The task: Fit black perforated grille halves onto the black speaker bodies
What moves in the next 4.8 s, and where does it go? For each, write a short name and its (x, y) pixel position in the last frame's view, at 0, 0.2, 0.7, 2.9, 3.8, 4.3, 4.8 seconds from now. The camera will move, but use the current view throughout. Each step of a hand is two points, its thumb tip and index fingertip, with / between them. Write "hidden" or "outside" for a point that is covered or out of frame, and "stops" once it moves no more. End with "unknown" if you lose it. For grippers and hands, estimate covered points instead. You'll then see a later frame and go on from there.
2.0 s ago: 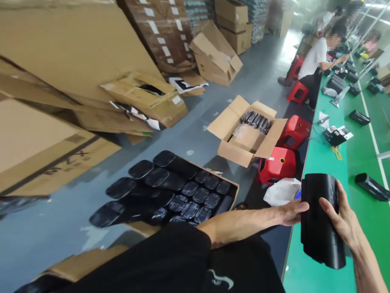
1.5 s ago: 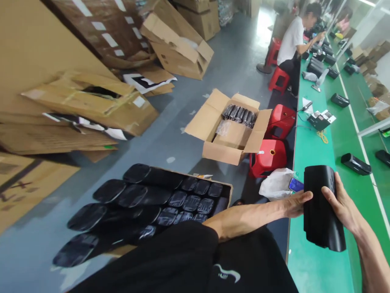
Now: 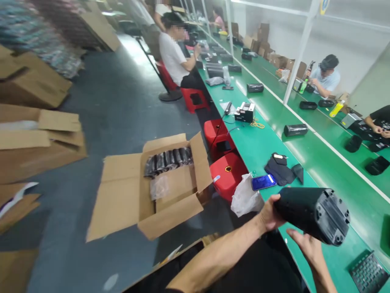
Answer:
black speaker body: (312, 213) (306, 208) (312, 225) (308, 136) stops
black perforated grille half: (369, 273) (369, 273) (369, 273) (324, 225) (335, 241) (335, 241) (332, 248)
black fabric sheet: hidden hidden hidden (277, 179) (292, 189) (314, 242) (326, 250)
left hand: (279, 195)/(294, 192) (289, 206)/(293, 188) (297, 222)/(296, 190) (266, 182)/(265, 185) (272, 174)/(275, 171) (321, 220)/(318, 221) (325, 226)/(326, 219)
right hand: (296, 230)/(322, 202) (307, 230)/(323, 204) (331, 250)/(341, 223) (312, 233)/(312, 233) (303, 188)/(305, 196) (332, 243)/(328, 249) (349, 261)/(350, 271)

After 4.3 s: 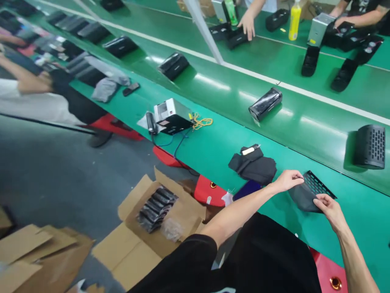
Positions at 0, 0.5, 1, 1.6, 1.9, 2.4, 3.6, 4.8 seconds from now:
black speaker body: (266, 104) (266, 104) (266, 104) (266, 104) (266, 104) (266, 104) (266, 104) (279, 105)
black perforated grille half: (319, 185) (319, 190) (318, 187) (308, 196) (305, 196) (306, 196) (305, 188) (226, 161)
black fabric sheet: (304, 198) (316, 193) (316, 189) (306, 197) (304, 197) (304, 197) (304, 189) (228, 162)
left hand: (304, 181)/(303, 181) (311, 178)/(310, 172) (310, 173)/(305, 168) (299, 179)/(297, 175) (294, 177)/(295, 176) (299, 179)/(296, 176) (289, 177)/(293, 168) (205, 164)/(236, 153)
right hand: (314, 197)/(315, 197) (331, 193)/(335, 195) (336, 188)/(335, 189) (325, 200)/(329, 193) (323, 196)/(326, 192) (324, 195)/(327, 192) (326, 193)/(326, 188) (280, 105)/(282, 104)

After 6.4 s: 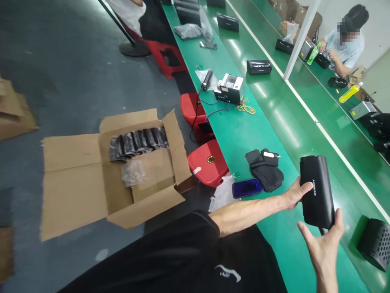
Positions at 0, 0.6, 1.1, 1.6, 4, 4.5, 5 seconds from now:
black speaker body: (317, 191) (353, 223) (349, 226) (355, 246) hidden hidden hidden
left hand: (313, 188)/(315, 178) (331, 196)/(340, 173) (322, 205)/(324, 195) (315, 222)/(319, 193) (68, 209)/(125, 193) outside outside
right hand: (310, 216)/(343, 207) (337, 245)/(361, 234) (330, 241)/(356, 217) (347, 265)/(361, 241) unknown

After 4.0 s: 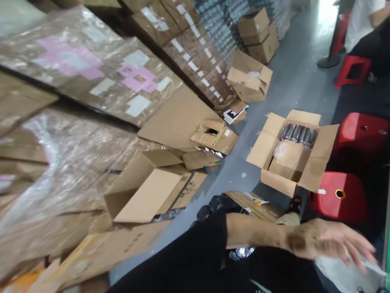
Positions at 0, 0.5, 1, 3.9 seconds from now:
left hand: (337, 234)/(349, 233) (246, 175)/(245, 178) (242, 145)/(242, 146) (274, 156)/(271, 156)

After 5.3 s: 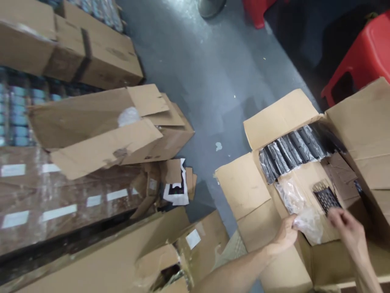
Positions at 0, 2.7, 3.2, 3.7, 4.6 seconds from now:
black perforated grille half: (327, 198) (295, 195) stops
clear plastic bag: (308, 223) (283, 240) (283, 247) (287, 240) (289, 240)
black perforated grille half: hidden (330, 188) (301, 189) stops
black perforated grille half with plastic sleeve: hidden (317, 140) (314, 141) (320, 153) (333, 177)
left hand: (303, 228)/(304, 232) (277, 240)/(278, 234) (283, 245)/(280, 247) (284, 241)/(286, 236) (284, 237)/(291, 234)
right hand: (325, 213)/(324, 215) (351, 205)/(358, 197) (320, 152)/(322, 150) unknown

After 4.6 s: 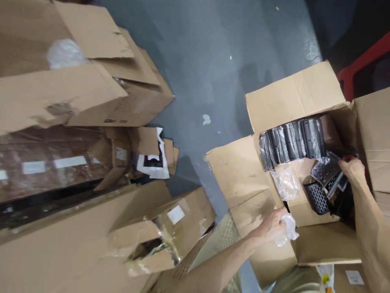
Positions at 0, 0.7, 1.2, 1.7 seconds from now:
clear plastic bag: (286, 230) (301, 197) (297, 190) hidden
black perforated grille half with plastic sleeve: (327, 171) (345, 176) (312, 193) hidden
left hand: (281, 226)/(289, 224) (306, 193)/(303, 190) (296, 192)/(296, 193) unknown
right hand: (339, 162)/(340, 161) (353, 195)/(355, 202) (331, 191)/(334, 195) unknown

